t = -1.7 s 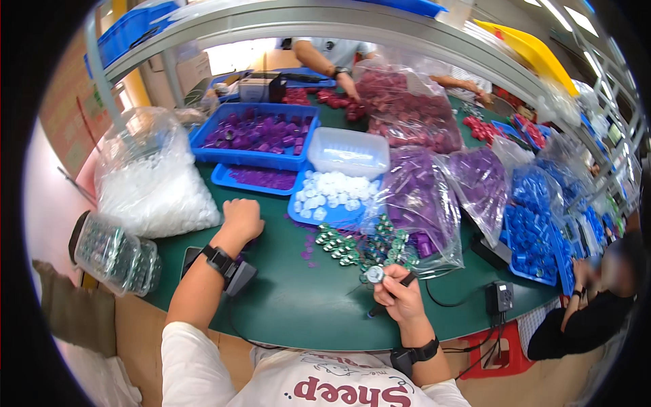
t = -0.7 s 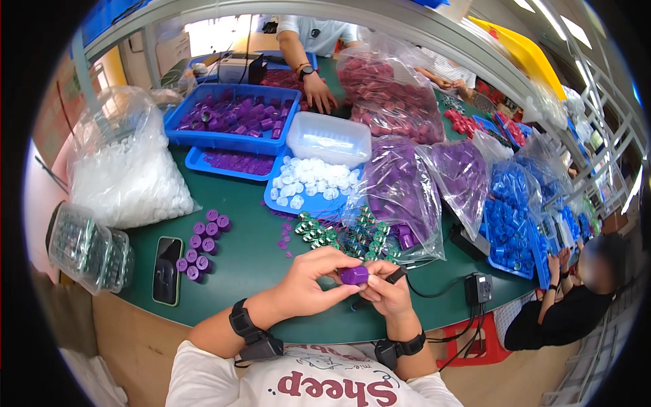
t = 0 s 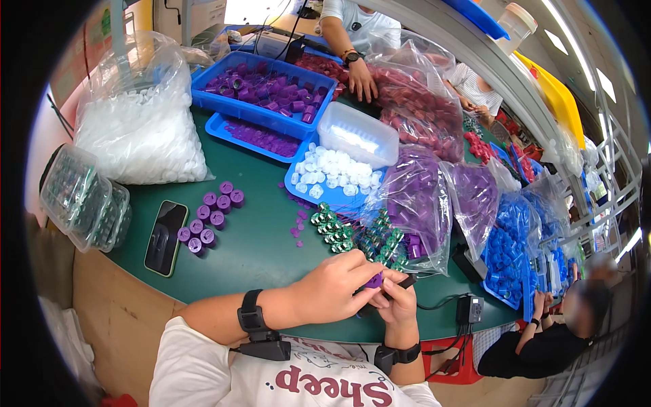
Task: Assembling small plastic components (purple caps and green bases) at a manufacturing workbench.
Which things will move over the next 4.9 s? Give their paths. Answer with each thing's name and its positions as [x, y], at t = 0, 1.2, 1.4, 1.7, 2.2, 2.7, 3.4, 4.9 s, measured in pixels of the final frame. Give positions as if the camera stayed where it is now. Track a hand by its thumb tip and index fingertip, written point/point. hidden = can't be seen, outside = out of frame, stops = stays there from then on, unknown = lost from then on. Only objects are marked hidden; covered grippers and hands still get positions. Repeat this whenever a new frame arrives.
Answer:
black pressing rod: [402, 285] [400, 298] [402, 299] [403, 288] [392, 284] [399, 290] [372, 298] [377, 281]
purple cylindrical cap: [372, 281] [371, 296] [376, 304] [377, 286] [372, 289] [373, 283] [346, 277] [338, 263]
left hand: [375, 289]/[381, 270] [370, 307]/[381, 284] [372, 313]/[386, 293] [380, 295]/[387, 277] [371, 295]/[380, 280] [373, 296]/[379, 272] [344, 287]/[355, 266] [337, 252]/[340, 262]
right hand: [388, 282]/[372, 279] [385, 299]/[377, 300] [390, 303]/[384, 306] [393, 284]/[382, 289] [382, 281]/[372, 284] [386, 287]/[377, 288] [355, 290]/[354, 280] [346, 276]/[370, 237]

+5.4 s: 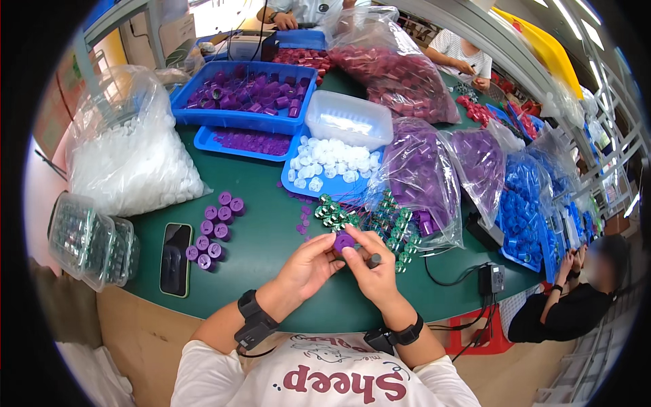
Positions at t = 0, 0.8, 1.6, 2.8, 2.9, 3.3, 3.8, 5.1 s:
black pressing rod: [372, 263] [360, 265] [390, 267] [408, 257] [408, 259] [397, 263] [414, 278] [362, 277]
purple cylindrical cap: [344, 243] [336, 243] [350, 251] hidden hidden [375, 276] [356, 279] [348, 284]
left hand: [327, 234]/[343, 235] [319, 234]/[341, 232] [348, 260]/[349, 237] [370, 291]/[370, 283] [370, 292]/[371, 284] [370, 286]/[370, 264] [355, 289]/[355, 272] [355, 292]/[353, 279]
right hand: [345, 253]/[349, 225] [330, 253]/[338, 228] [368, 256]/[363, 252] [388, 276]/[386, 278] [388, 277]/[386, 279] [390, 274]/[386, 279] [391, 279]/[388, 281] [378, 262]/[378, 281]

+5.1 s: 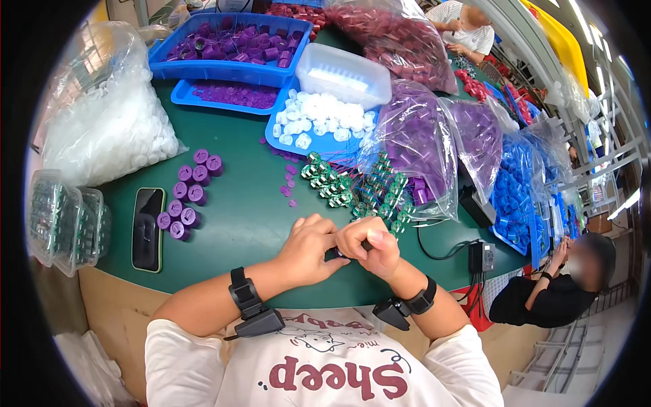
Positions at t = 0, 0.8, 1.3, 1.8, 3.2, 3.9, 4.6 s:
black pressing rod: [354, 248] [364, 248] [428, 236] [394, 251] [383, 261] [386, 246] [371, 222]
purple cylindrical cap: [335, 254] [335, 253] [343, 241] [345, 229] [359, 232] [352, 229] [335, 215]
left hand: [343, 263]/[341, 249] [342, 263]/[342, 246] [349, 254]/[346, 235] [333, 205]/[346, 222] [340, 222]/[361, 218] [366, 231]/[366, 211] [325, 187]/[348, 212]
right hand: [375, 233]/[371, 254] [394, 230]/[376, 255] [488, 233]/[437, 250] [356, 251]/[362, 210] [349, 241]/[363, 217] [365, 238]/[363, 225] [337, 218]/[345, 185]

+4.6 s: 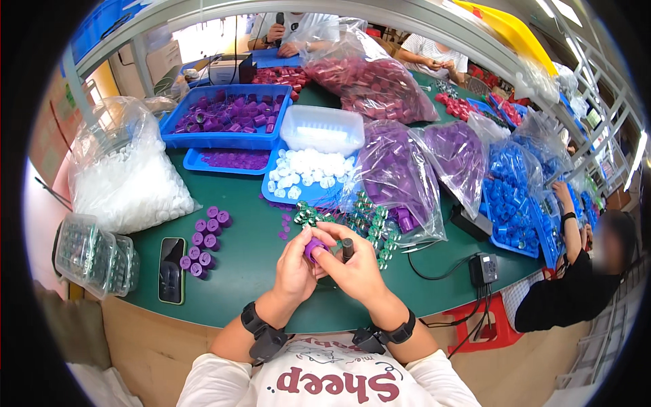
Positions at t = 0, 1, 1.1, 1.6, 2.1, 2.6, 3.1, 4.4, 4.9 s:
black pressing rod: [347, 251] [342, 260] [346, 259] [362, 279] [381, 258] [370, 288] [359, 279] [325, 274] [320, 277]
purple cylindrical cap: [315, 249] [321, 264] [327, 265] [350, 265] [355, 268] [358, 276] [337, 278] [321, 284] [319, 286]
left hand: [304, 228]/[326, 245] [310, 246]/[327, 257] [317, 248]/[331, 256] [358, 273]/[353, 248] [363, 278]/[358, 255] [362, 285]/[362, 262] [339, 288]/[339, 269] [325, 291]/[323, 279] [327, 292]/[325, 279]
right hand: [316, 251]/[321, 224] [316, 265]/[316, 243] [320, 267]/[317, 240] [370, 262]/[353, 258] [370, 254]/[352, 254] [374, 267]/[358, 269] [343, 278]/[343, 281] [332, 263]/[341, 281] [336, 262]/[339, 281]

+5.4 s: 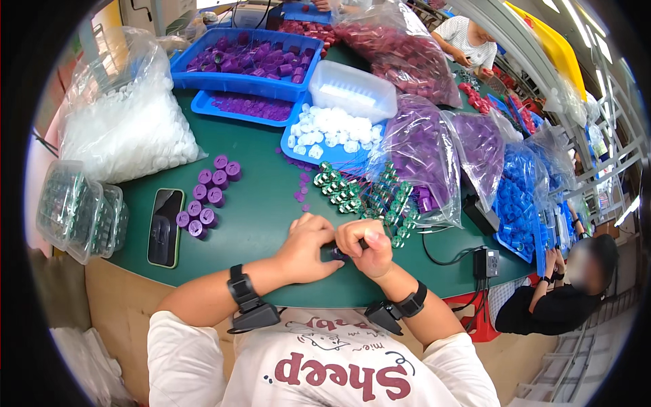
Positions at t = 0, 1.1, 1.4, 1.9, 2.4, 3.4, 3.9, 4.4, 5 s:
black pressing rod: [354, 246] [356, 244] [430, 238] [402, 247] [373, 260] [437, 250] [371, 249] [468, 230] [368, 233]
purple cylindrical cap: [337, 254] [339, 252] [337, 243] [373, 227] [382, 229] [337, 219] [322, 174] [308, 131] hidden
wired green circuit board with white cover: hidden hidden [338, 242] hidden hidden [337, 220] hidden hidden hidden
round green circuit board with wires: hidden hidden hidden hidden hidden hidden hidden [391, 233] [368, 228]
left hand: [339, 261]/[340, 236] [340, 270]/[338, 234] [338, 251]/[337, 235] [372, 241]/[378, 215] [387, 237]/[386, 214] [333, 200]/[350, 218] [333, 210]/[343, 226] [301, 113]/[312, 126] [321, 171]/[318, 157]
right hand: [370, 234]/[362, 253] [367, 230]/[359, 251] [490, 240]/[436, 250] [380, 235]/[373, 215] [395, 220]/[369, 223] [509, 267]/[444, 268] [385, 258]/[366, 254] [528, 248]/[475, 246] [370, 237]/[364, 224]

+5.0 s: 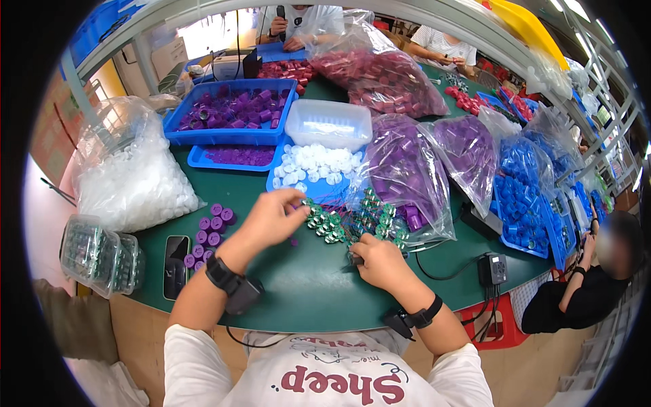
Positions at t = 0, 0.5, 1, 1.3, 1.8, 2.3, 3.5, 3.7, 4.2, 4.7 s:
black pressing rod: [359, 259] [393, 262] [391, 266] [381, 262] [379, 267] [373, 265] [372, 279] [368, 281] [365, 276] [375, 278]
round green circuit board with wires: [353, 255] [364, 248] [373, 249] [349, 248] [355, 249] [343, 249] [353, 261] [344, 265] [340, 263] [351, 263]
white plastic disc: hidden hidden [319, 214] [335, 245] [337, 255] [338, 247] [362, 258] [353, 260] [346, 259] [354, 261]
left hand: [303, 208]/[300, 195] [314, 179]/[307, 173] [314, 211]/[318, 203] [333, 248]/[335, 237] [333, 256]/[340, 241] [336, 252]/[337, 240] [347, 272]/[354, 262] [338, 281]/[346, 264] [225, 247]/[214, 240] [239, 253]/[233, 237]
right hand: [362, 262]/[354, 252] [368, 254]/[368, 248] [378, 250]/[375, 248] [354, 253]/[356, 254] [362, 252]/[364, 255] [351, 253]/[354, 257] [368, 260]/[360, 256] [366, 260]/[358, 261] [361, 260]/[359, 259] [369, 262]/[364, 261]

